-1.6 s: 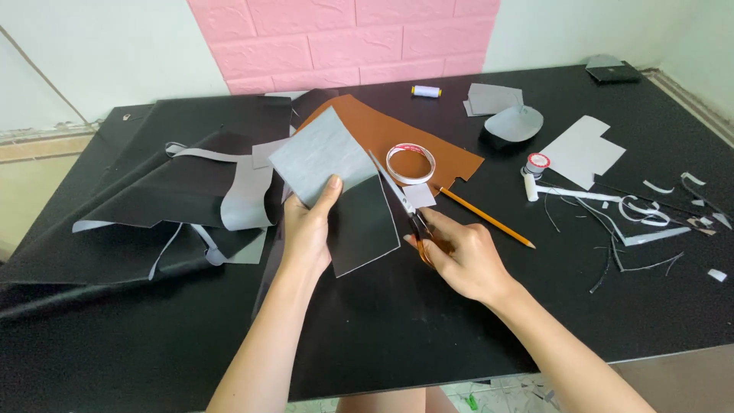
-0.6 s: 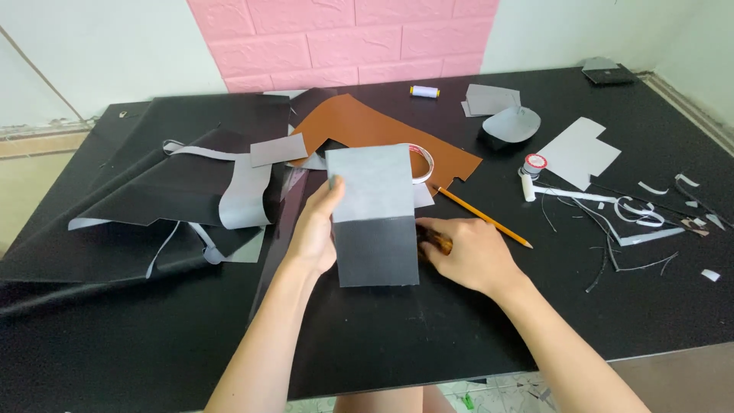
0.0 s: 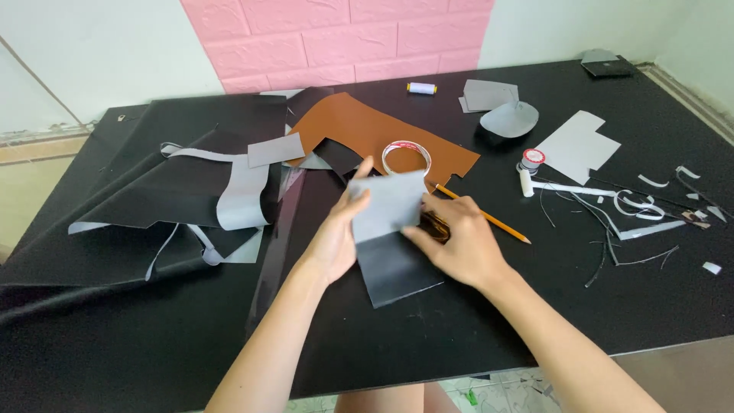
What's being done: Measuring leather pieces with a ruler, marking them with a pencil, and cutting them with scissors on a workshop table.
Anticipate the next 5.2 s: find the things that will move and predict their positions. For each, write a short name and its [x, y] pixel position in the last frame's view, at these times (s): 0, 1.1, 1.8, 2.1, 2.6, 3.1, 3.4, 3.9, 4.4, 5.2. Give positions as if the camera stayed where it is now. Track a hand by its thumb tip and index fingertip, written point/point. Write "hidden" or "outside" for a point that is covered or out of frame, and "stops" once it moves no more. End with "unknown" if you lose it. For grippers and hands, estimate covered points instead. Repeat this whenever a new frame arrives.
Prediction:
grey and black rectangular leather piece: [392, 236] [394, 194] [395, 214] [386, 222] [382, 273] [362, 271] [361, 274] [379, 267] [372, 263] [372, 263]
orange-handled scissors: [431, 223] hidden [415, 198] stops
orange pencil: [486, 216] [486, 216] [486, 216] [486, 216] [486, 216] [486, 216] [486, 216] [470, 198] [479, 198] [448, 217]
translucent purple ruler: [273, 250] [273, 250] [273, 250] [273, 250] [273, 250] [273, 250] [273, 250] [273, 250] [273, 250] [262, 276]
left hand: [369, 190]/[365, 157] [395, 218]/[389, 209] [421, 227]/[380, 154] [454, 261]/[417, 169] [399, 252]/[398, 218] [371, 239]/[376, 238] [378, 245]/[379, 230] [407, 242]/[424, 233] [432, 290]/[447, 259] [259, 296]/[253, 272]
right hand: [408, 229]/[418, 203] [466, 190]/[439, 185] [463, 175]/[403, 196] [443, 196]/[422, 213] [400, 234]/[389, 238] [428, 209]/[421, 205] [435, 220]/[428, 211] [476, 209]/[481, 193] [469, 211]/[484, 206] [417, 251]/[447, 218]

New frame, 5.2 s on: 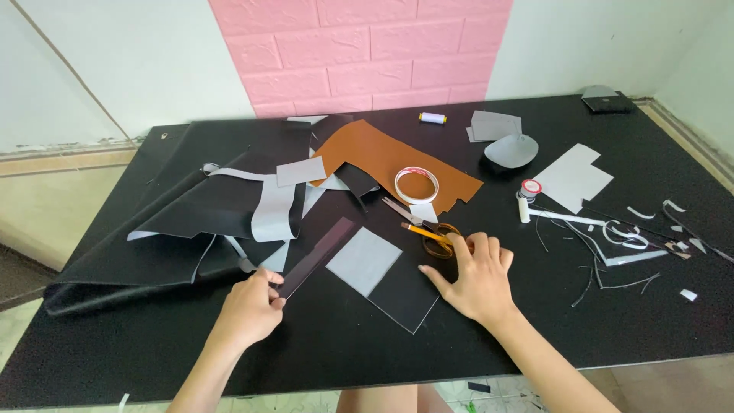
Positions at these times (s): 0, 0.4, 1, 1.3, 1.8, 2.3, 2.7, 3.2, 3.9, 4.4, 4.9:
grey and black rectangular leather piece: [387, 279] [387, 279] [387, 279] [387, 284] [365, 300] stops
orange pencil: [452, 241] [461, 243] [471, 304] [469, 305] [438, 261] [464, 269] [457, 277] [456, 282] [471, 263] [466, 261] [465, 261]
translucent purple ruler: [289, 285] [292, 290] [397, 315] [395, 318] [402, 327] [403, 316] [410, 317] [409, 323] stops
left hand: [285, 303]/[279, 281] [290, 302]/[280, 291] [399, 334]/[405, 299] [408, 311]/[433, 289] [420, 330]/[400, 279] [409, 323]/[397, 258] [416, 324]/[406, 261] stops
right hand: [424, 269]/[452, 241] [441, 260]/[464, 240] [459, 280]/[457, 278] [455, 301]/[453, 288] [436, 253]/[439, 240] [435, 244]/[416, 261] [430, 258]/[416, 265] [430, 256]/[414, 263] [457, 243]/[432, 245] [427, 252]/[433, 265] [428, 252]/[433, 266]

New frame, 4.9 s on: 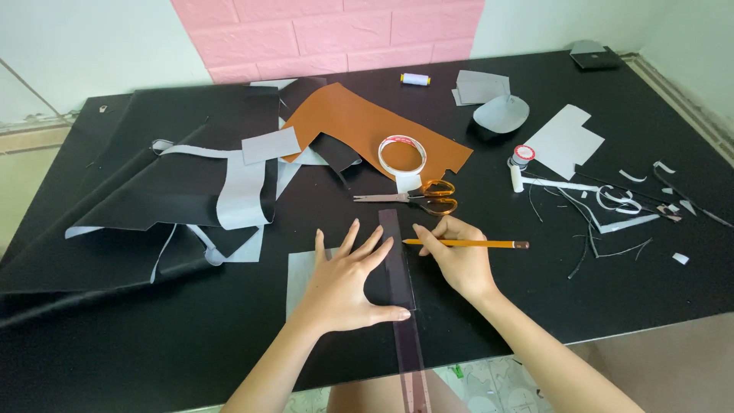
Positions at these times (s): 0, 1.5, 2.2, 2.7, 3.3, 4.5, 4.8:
grey and black rectangular leather piece: [349, 282] [349, 282] [349, 282] [349, 282] [347, 284] [368, 254] [369, 255]
orange pencil: [466, 243] [479, 281] [463, 253] [472, 278] [496, 281] [496, 298] [485, 266]
right hand: [418, 230]/[424, 244] [435, 278]/[442, 300] [420, 232]/[424, 251] [424, 255]/[429, 278] [462, 232]/[435, 230] [449, 248]/[422, 249] [454, 224]/[422, 226]

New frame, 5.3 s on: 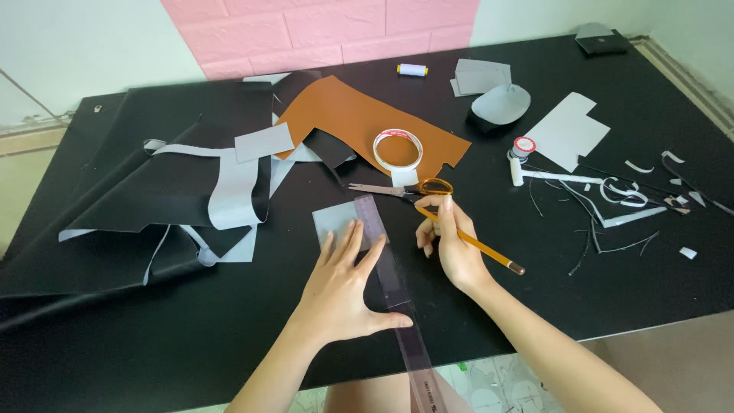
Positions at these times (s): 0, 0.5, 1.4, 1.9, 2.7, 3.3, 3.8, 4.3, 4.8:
orange pencil: [470, 240] [468, 243] [469, 245] [470, 246] [475, 259] [474, 248] [465, 259] stops
left hand: [411, 319]/[386, 236] [412, 325]/[385, 238] [415, 333]/[389, 242] [416, 335]/[389, 242] [413, 323]/[390, 246] stops
right hand: [443, 200]/[418, 208] [437, 202]/[411, 214] [434, 205]/[408, 217] [436, 205]/[409, 217] [407, 244]/[417, 263] [419, 252]/[433, 276] [415, 266]/[433, 288] stops

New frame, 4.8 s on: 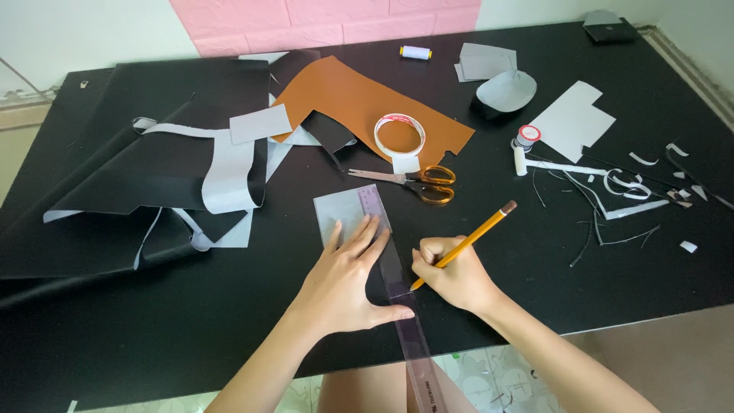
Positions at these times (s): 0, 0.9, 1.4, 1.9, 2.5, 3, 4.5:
orange pencil: [463, 245] [463, 244] [480, 268] [485, 263] [488, 257] [479, 242] [441, 200]
right hand: [413, 255]/[434, 276] [410, 255]/[429, 276] [426, 212]/[397, 232] [430, 209]/[402, 228] [448, 206]/[412, 216] [407, 247]/[436, 277] [391, 196]/[402, 229]

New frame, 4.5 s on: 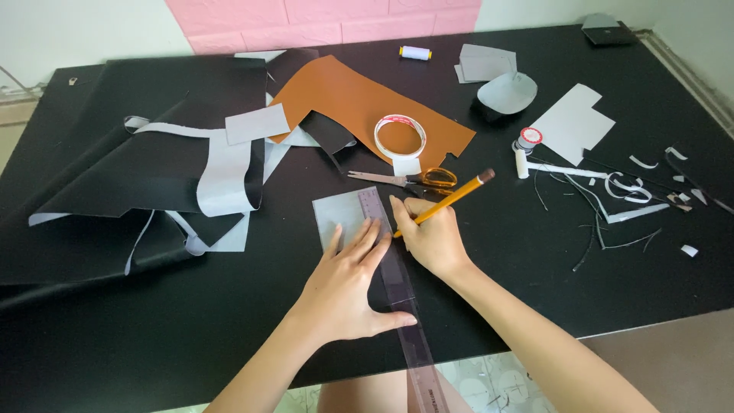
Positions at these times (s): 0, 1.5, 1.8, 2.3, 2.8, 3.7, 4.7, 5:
grey and black rectangular leather piece: [361, 247] [361, 247] [362, 249] [327, 294] [348, 321] [363, 304] stops
orange pencil: [444, 203] [452, 240] [500, 247] [464, 291] [452, 306] [426, 303] [455, 351] [414, 363]
translucent purple ruler: [404, 303] [404, 303] [387, 302] [388, 288] [411, 255] [417, 238] [405, 239] [374, 258]
left hand: [417, 317]/[390, 233] [416, 319]/[391, 238] [393, 318]/[385, 236] [373, 298]/[313, 279] [351, 323]/[296, 274] [367, 308]/[335, 239] [363, 177]/[346, 161] [343, 195]/[335, 183]
right hand: [393, 199]/[404, 233] [403, 252]/[421, 281] [450, 202]/[420, 224] [411, 255]/[397, 246] [420, 276]/[427, 247] [432, 265]/[434, 249] [433, 317]/[433, 282] [401, 342]/[398, 301]

